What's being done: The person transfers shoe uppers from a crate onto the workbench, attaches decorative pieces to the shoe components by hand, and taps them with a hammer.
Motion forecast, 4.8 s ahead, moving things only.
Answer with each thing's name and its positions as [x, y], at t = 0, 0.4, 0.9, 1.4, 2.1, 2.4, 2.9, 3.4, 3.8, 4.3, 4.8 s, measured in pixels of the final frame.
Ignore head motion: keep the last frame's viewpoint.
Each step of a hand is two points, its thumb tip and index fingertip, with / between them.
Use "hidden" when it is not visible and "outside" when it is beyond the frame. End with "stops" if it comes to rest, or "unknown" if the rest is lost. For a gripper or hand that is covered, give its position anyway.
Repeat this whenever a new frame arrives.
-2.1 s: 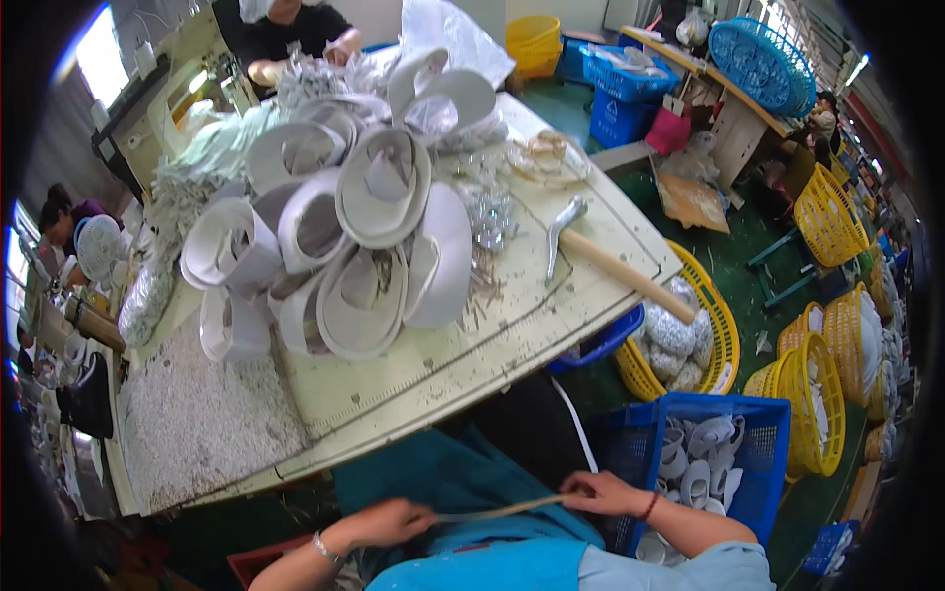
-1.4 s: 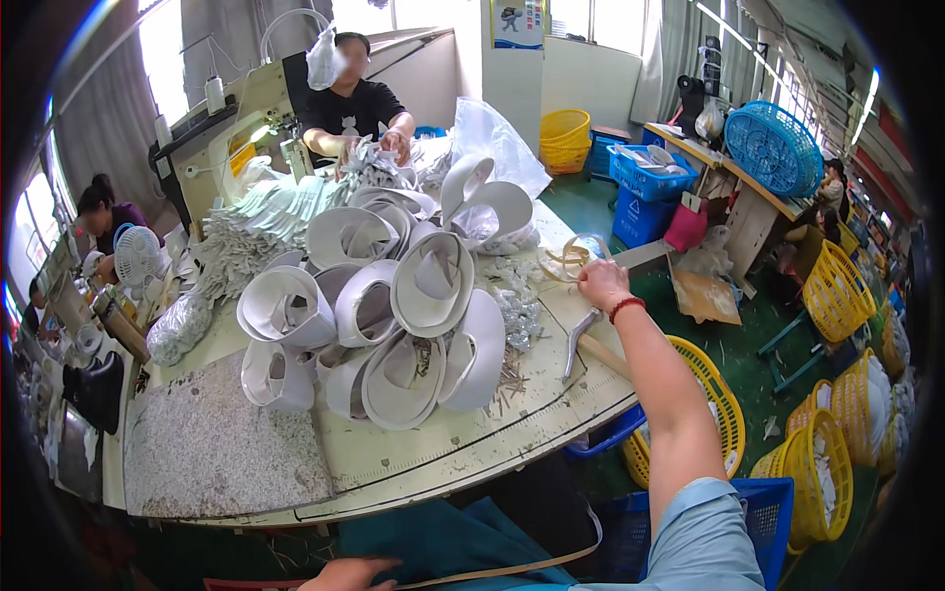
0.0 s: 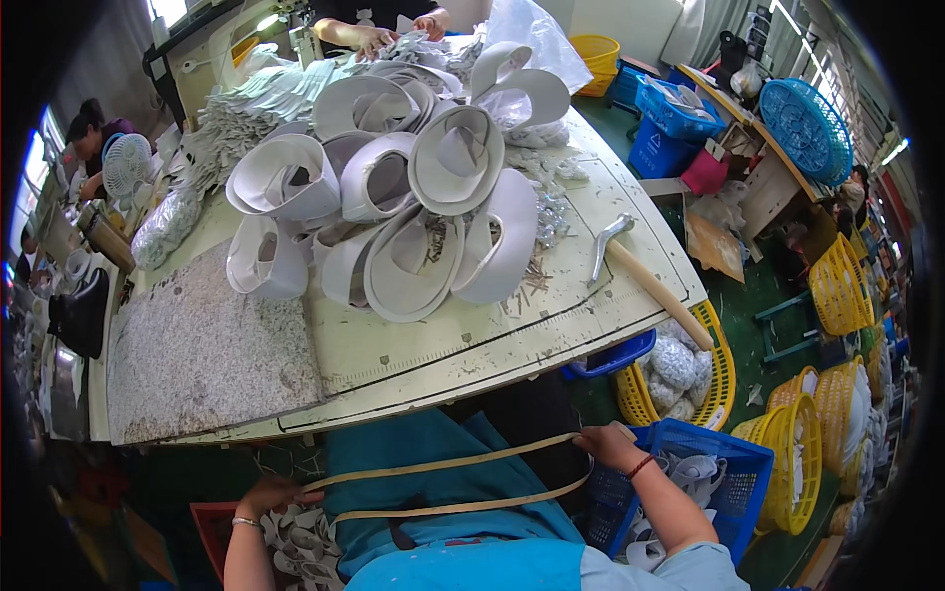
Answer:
white shoe upper: [501, 236] [501, 236] [501, 236] [498, 218] [393, 170] [360, 237] [358, 272] stops
plastic-wrapped silver ornament: hidden hidden hidden hidden hidden hidden [521, 301] [495, 335] [492, 338] [486, 342] [488, 349]
long tan strap: [447, 464] [455, 484] stops
small metal fastening pin: hidden hidden hidden hidden hidden hidden [548, 279] [515, 328] [510, 354] [505, 359] hidden
left hand: [295, 488]/[297, 500] [304, 491]/[303, 493] [343, 502]/[354, 471] [494, 304]/[498, 257] [387, 254]/[358, 215] [359, 354]/[355, 299] [511, 306]/[523, 288] [502, 333]/[504, 318] [478, 337]/[490, 337] [471, 344]/[483, 347] [486, 357]/[490, 352]
right hand: [576, 442]/[582, 442] [590, 442]/[587, 448] [662, 294]/[663, 272] [548, 279]/[555, 269] [533, 236]/[538, 234] [544, 228]/[548, 227] [557, 289]/[539, 294] [527, 335]/[520, 335] [516, 361]/[520, 363] [511, 368]/[517, 374] [505, 372]/[516, 379]

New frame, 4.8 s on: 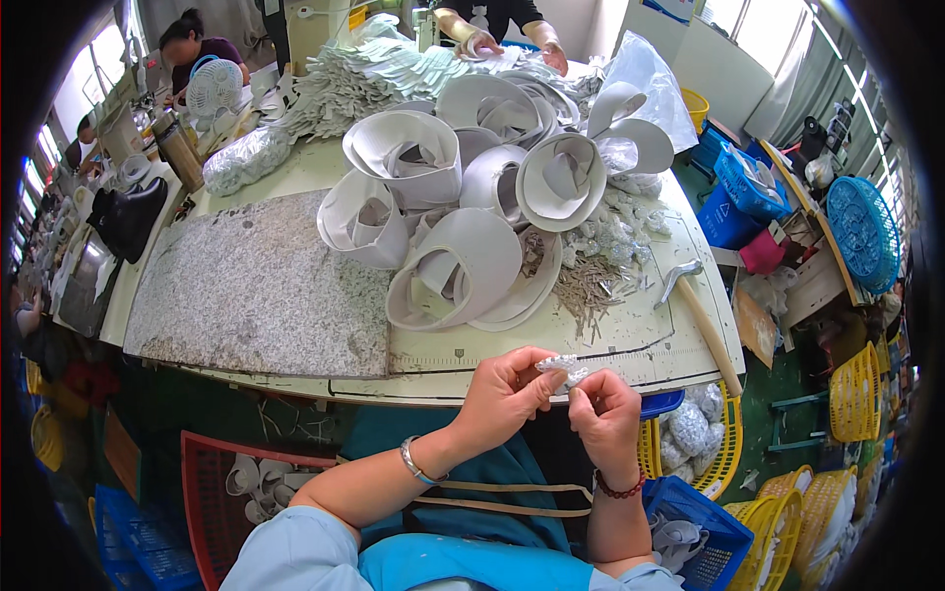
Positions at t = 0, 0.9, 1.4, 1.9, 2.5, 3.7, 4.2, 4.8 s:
white shoe upper: [462, 266] [462, 266] [462, 266] [462, 266] [462, 250] [484, 390] [496, 391] [495, 403]
plastic-wrapped silver ornament: [561, 368] [554, 365] [557, 369] [555, 364] [539, 359] [484, 426] [492, 416] [490, 419]
left hand: [562, 375]/[563, 372] [555, 370]/[554, 382] [559, 376]/[556, 368] [556, 377]/[556, 359] [455, 302]/[464, 246] [467, 387]/[489, 372] [469, 409]/[467, 343] [483, 430]/[480, 402]
right hand: [569, 394]/[576, 402] [572, 377]/[567, 384] [571, 379]/[570, 384] [561, 371]/[566, 375] [550, 367]/[553, 362] [503, 421]/[503, 415] [515, 419]/[513, 413] [506, 425]/[506, 405]

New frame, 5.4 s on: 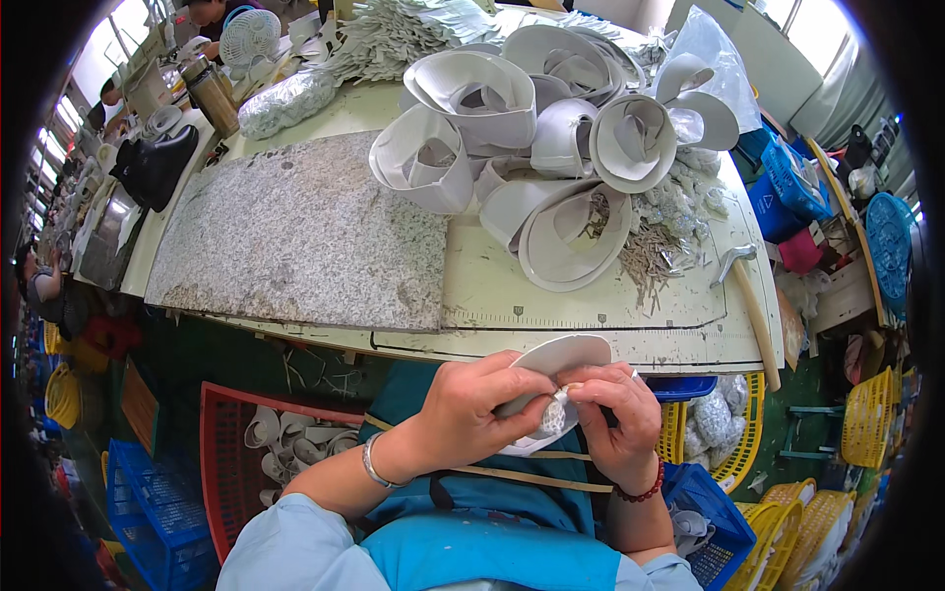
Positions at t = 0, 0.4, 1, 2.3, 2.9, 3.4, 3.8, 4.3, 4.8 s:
white shoe upper: [555, 377] [556, 384] [570, 373] [586, 371] [590, 373] [582, 374] [581, 376] [585, 375] [586, 384]
plastic-wrapped silver ornament: [554, 412] [572, 402] [585, 398] [580, 391] [587, 390] [579, 390] [580, 400] [589, 412] [584, 414]
left hand: [539, 402]/[550, 384] [540, 405]/[553, 390] [550, 396]/[557, 375] [554, 411]/[570, 375] [559, 409]/[578, 365] [551, 412]/[570, 371] [556, 397]/[564, 354] [557, 410]/[582, 381] [570, 423]/[586, 391]
right hand: [574, 397]/[574, 390] [560, 410]/[573, 383] [574, 388]/[587, 380] [576, 404]/[589, 370] [584, 397]/[595, 371] [576, 392]/[590, 377] [582, 401]/[589, 385] [590, 407]/[603, 408] [586, 413]/[595, 404]

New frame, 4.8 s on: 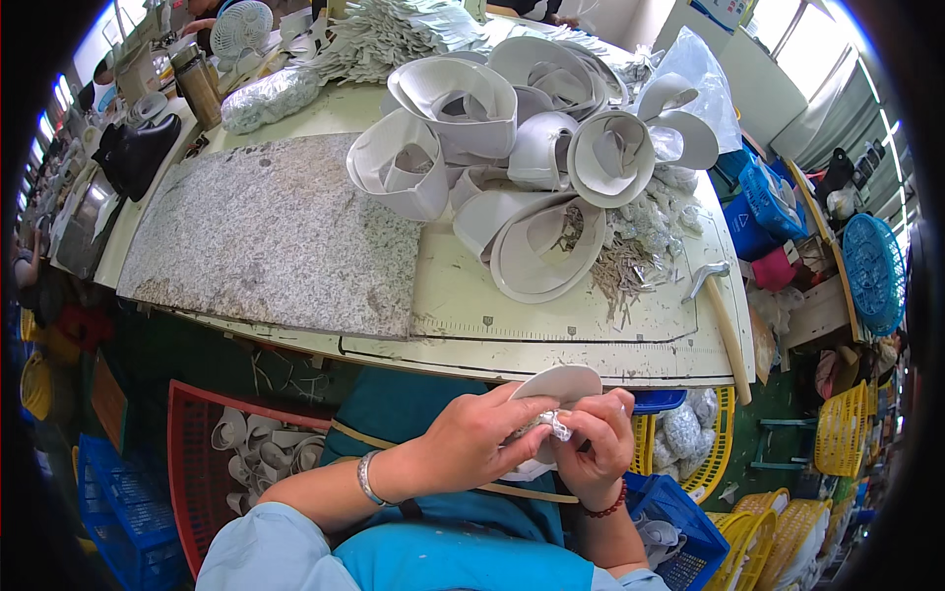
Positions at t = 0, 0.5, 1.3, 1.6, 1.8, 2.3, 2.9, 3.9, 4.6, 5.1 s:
white shoe upper: [555, 396] [540, 445] [542, 427] [541, 422] [546, 418] [545, 412] [547, 426] [552, 426] [567, 425] [570, 406]
plastic-wrapped silver ornament: [554, 426] [531, 436] [549, 443] [546, 439] [549, 427] [555, 433] [558, 445] [566, 447] [576, 439] [571, 429]
left hand: [539, 435]/[555, 403] [542, 452]/[548, 422] [540, 445]/[546, 426] [538, 439]/[543, 419] [539, 436]/[545, 414] [532, 426]/[548, 405] [531, 445]/[549, 429] [538, 447]/[556, 429] [552, 436]/[570, 403] [544, 425]/[559, 406]
right hand: [555, 425]/[564, 416] [569, 437]/[543, 418] [562, 430]/[562, 420] [560, 428]/[559, 422] [564, 433]/[575, 405] [559, 433]/[559, 415] [541, 447]/[556, 422] [555, 442]/[569, 420] [565, 438]/[583, 429] [562, 423]/[576, 413]

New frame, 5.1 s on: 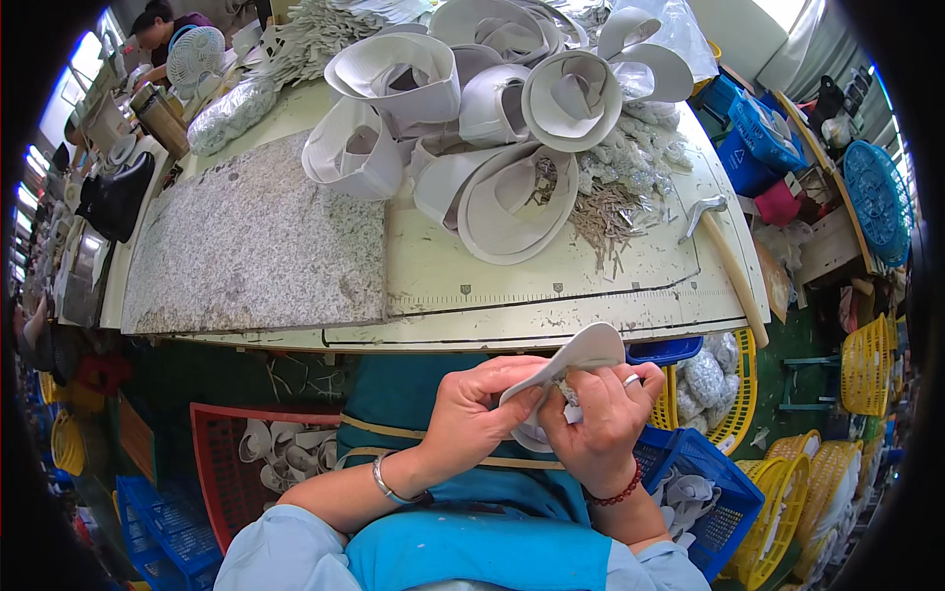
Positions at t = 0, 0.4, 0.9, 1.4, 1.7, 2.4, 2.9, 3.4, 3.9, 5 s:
white shoe upper: [564, 369] [556, 363] [573, 370] [559, 368] [560, 373] [551, 375] [556, 379] [553, 379] [546, 381] [545, 398]
plastic-wrapped silver ornament: [569, 394] [568, 387] [564, 388] [560, 389] [557, 391] [551, 388] [551, 403] [552, 404] [559, 390] [557, 405]
right hand: [559, 389]/[572, 377] [560, 383]/[571, 371] [556, 382]/[571, 383] [572, 392]/[570, 371] [565, 396]/[563, 385] [560, 404]/[553, 396] [558, 402]/[558, 406] [558, 399]/[563, 405] [553, 392]/[566, 388] [555, 405]/[569, 392]

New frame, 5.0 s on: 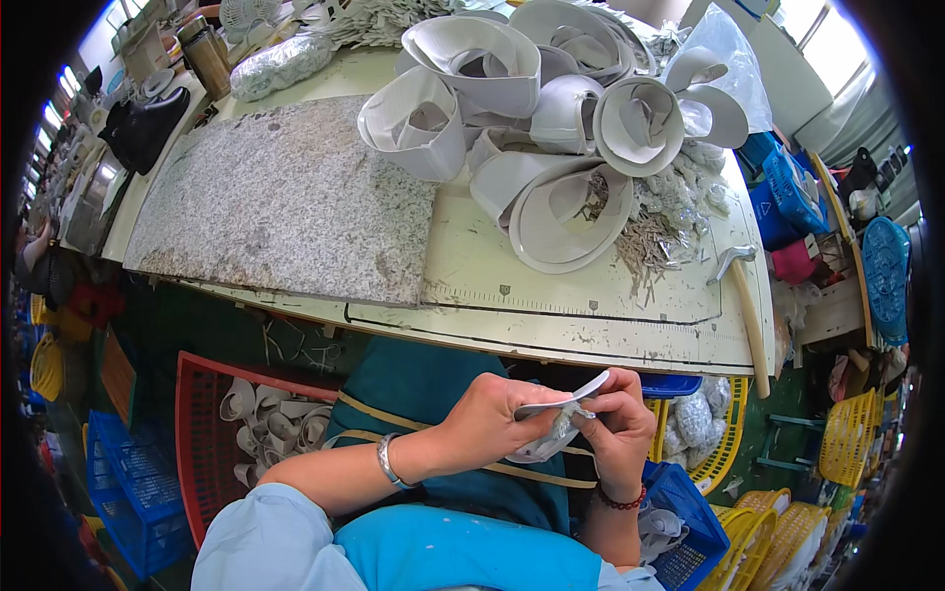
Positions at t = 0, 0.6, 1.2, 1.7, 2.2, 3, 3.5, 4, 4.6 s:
white shoe upper: [558, 411] [561, 420] [567, 427] [558, 428] [536, 426] [551, 442] [545, 458] [545, 455] [426, 323]
plastic-wrapped silver ornament: [569, 420] [566, 430] [566, 443] hidden hidden hidden [543, 470] hidden hidden
left hand: [549, 421]/[572, 398] [544, 427]/[571, 403] [547, 437]/[573, 409] [545, 435]/[567, 414] [521, 444]/[543, 416] [524, 443]/[548, 419] [527, 451]/[552, 427] [524, 444]/[548, 425] [413, 350]/[409, 303]
right hand: [566, 419]/[583, 408] [570, 424]/[586, 417] [583, 430]/[585, 429] [562, 438]/[567, 438] [553, 453]/[575, 458] [597, 451]/[570, 416] [553, 444]/[552, 431] [539, 437]/[547, 423] [712, 304]/[725, 284]

